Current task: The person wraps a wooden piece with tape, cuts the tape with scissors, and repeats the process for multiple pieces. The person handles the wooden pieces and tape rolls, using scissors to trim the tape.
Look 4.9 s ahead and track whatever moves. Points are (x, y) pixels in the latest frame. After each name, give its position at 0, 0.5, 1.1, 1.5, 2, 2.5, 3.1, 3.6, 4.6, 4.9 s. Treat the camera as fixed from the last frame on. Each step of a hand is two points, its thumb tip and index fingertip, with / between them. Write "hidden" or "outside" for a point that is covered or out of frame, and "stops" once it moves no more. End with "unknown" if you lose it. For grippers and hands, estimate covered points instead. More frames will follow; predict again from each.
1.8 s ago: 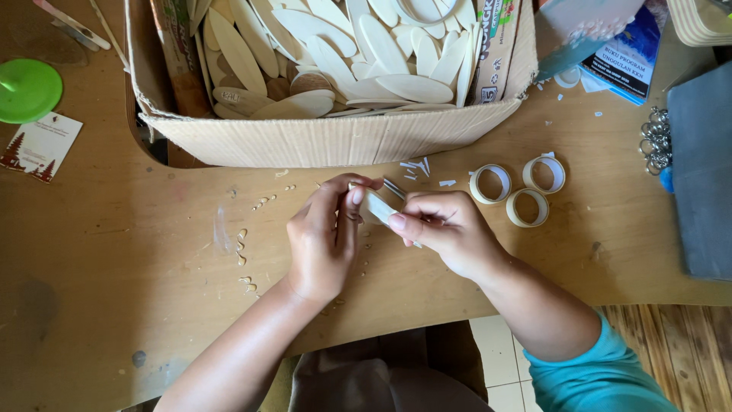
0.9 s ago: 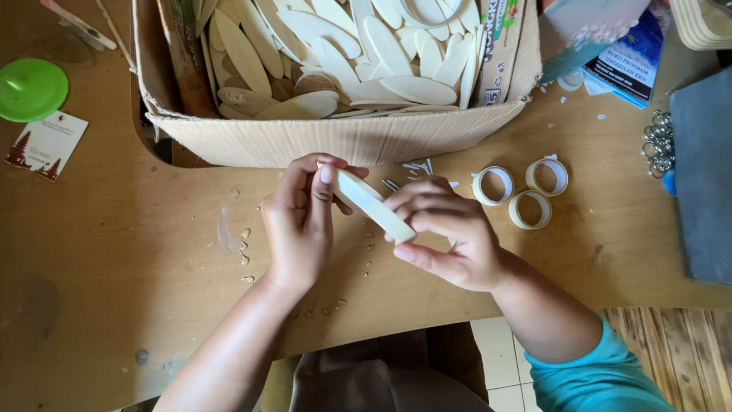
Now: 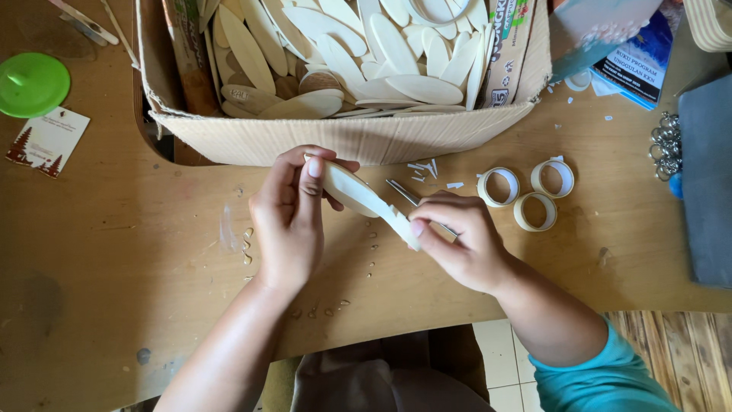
pointed oval wooden piece: (347, 190) (351, 197) (347, 213) (337, 196) hidden hidden hidden (360, 242) stops
small cream tape roll: (419, 232) (414, 219) (430, 219) (443, 215) (469, 211) (448, 206) (416, 209) (407, 219) (413, 221) (399, 250)
left hand: (316, 159)/(334, 158) (321, 252)/(327, 230) (319, 161)/(340, 169) (317, 165)/(346, 177) (360, 177)/(336, 173) (373, 206)/(366, 209) (381, 206)/(401, 195) (404, 238)/(399, 228) (406, 243)/(407, 243) (397, 273)/(388, 262)
right hand: (408, 222)/(412, 247) (403, 225)/(398, 226) (420, 225)/(427, 230) (425, 207)/(438, 219) (451, 200)/(463, 215) (442, 220)/(448, 228) (428, 232)/(431, 229) (414, 238)/(413, 226) (415, 247)/(414, 233) (415, 268)/(414, 263)

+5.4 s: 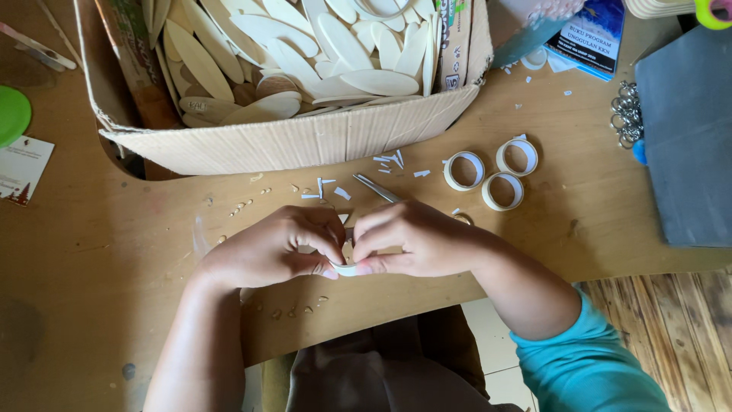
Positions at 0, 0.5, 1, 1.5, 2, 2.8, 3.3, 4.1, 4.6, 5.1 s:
small cream tape roll: (349, 254) (366, 221) (420, 165) (424, 157) stops
small cream tape roll: (463, 171) (463, 171) (466, 170) (468, 169) (378, 195) (347, 202) (352, 206) (353, 208) (352, 217) (354, 216)
left hand: (341, 274)/(339, 274) (340, 233)/(353, 224) (331, 205)/(346, 177) (332, 198)/(347, 178) (365, 249)/(354, 171) (363, 226)/(351, 183) (362, 215)/(361, 189) (366, 217)/(356, 199) (361, 225)/(359, 217) (366, 223)/(362, 216)
right hand: (361, 272)/(347, 269) (380, 232)/(370, 234) (435, 183)/(433, 181) (461, 192)/(467, 182) (391, 211)/(389, 218) (377, 221)/(368, 220) (366, 217)/(366, 228) (380, 201)/(361, 201) (369, 208)/(349, 213) (374, 204)/(352, 212)

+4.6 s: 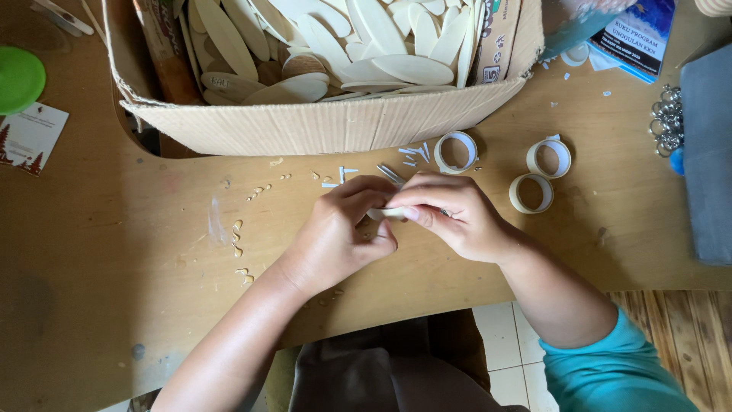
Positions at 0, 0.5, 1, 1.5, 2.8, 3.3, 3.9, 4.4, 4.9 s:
small cream tape roll: (388, 212) (391, 211) (391, 212) (396, 213) (392, 210) (394, 213) (396, 200) (381, 172) (379, 180)
left hand: (392, 220)/(390, 211) (398, 218)/(393, 210) (391, 215)/(392, 216) (384, 210)/(391, 217) (393, 215)/(392, 220) (385, 212)/(391, 218) (379, 205)/(396, 204) (393, 196)/(386, 190) (396, 202)/(385, 200)
right hand: (404, 203)/(382, 207) (410, 199)/(385, 206) (412, 198)/(387, 209) (412, 199)/(387, 210) (413, 195)/(389, 208) (412, 195)/(390, 208) (419, 186)/(393, 195) (409, 181)/(405, 167) (414, 180)/(411, 185)

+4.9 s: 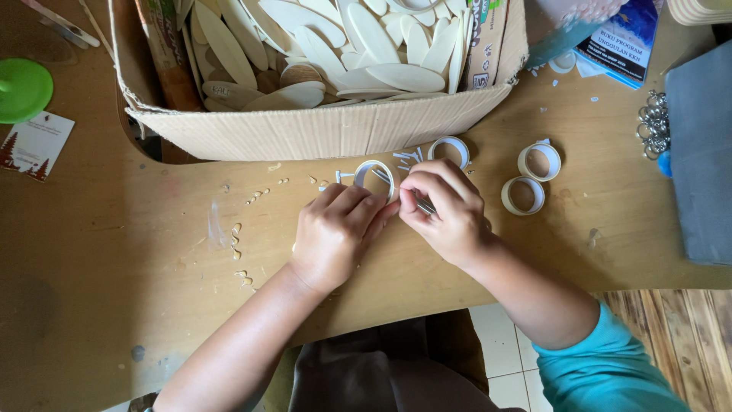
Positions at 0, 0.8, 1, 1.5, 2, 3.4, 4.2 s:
small cream tape roll: (374, 183) (382, 190) (385, 194) (395, 194) (380, 185) (393, 198) (389, 213)
left hand: (390, 204)/(381, 202) (396, 210)/(383, 210) (407, 214)/(390, 209) (407, 216)/(387, 213) (396, 204)/(376, 202) (404, 208)/(385, 217) (409, 221)/(390, 186)
right hand: (407, 182)/(404, 187) (398, 180)/(397, 182) (406, 172)/(403, 185) (412, 173)/(412, 188) (391, 177)/(385, 166) (404, 175)/(403, 186) (402, 170)/(403, 176)

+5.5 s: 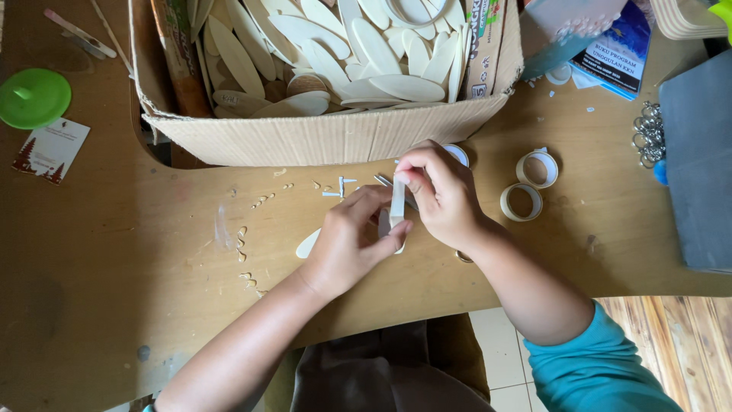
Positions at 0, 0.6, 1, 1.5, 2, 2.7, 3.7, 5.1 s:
pointed oval wooden piece: (309, 244) (309, 244) (309, 244) (309, 244) (348, 233) (379, 203) (389, 208) (387, 208)
small cream tape roll: (392, 230) (392, 233) (382, 228) (392, 210) (423, 216) (424, 228) (418, 240) (413, 241)
left hand: (406, 226)/(398, 193) (399, 214)/(399, 179) (385, 201)/(394, 194) (371, 187)/(355, 168) (360, 232)/(347, 216) (377, 188)/(375, 168) (381, 204)/(386, 178) (383, 207)/(387, 181)
right hand: (403, 169)/(400, 174) (422, 160)/(397, 141) (388, 197)/(383, 180) (408, 175)/(400, 171) (407, 175)/(404, 168) (396, 187)/(392, 181) (386, 194)/(386, 198) (388, 195)/(389, 204)

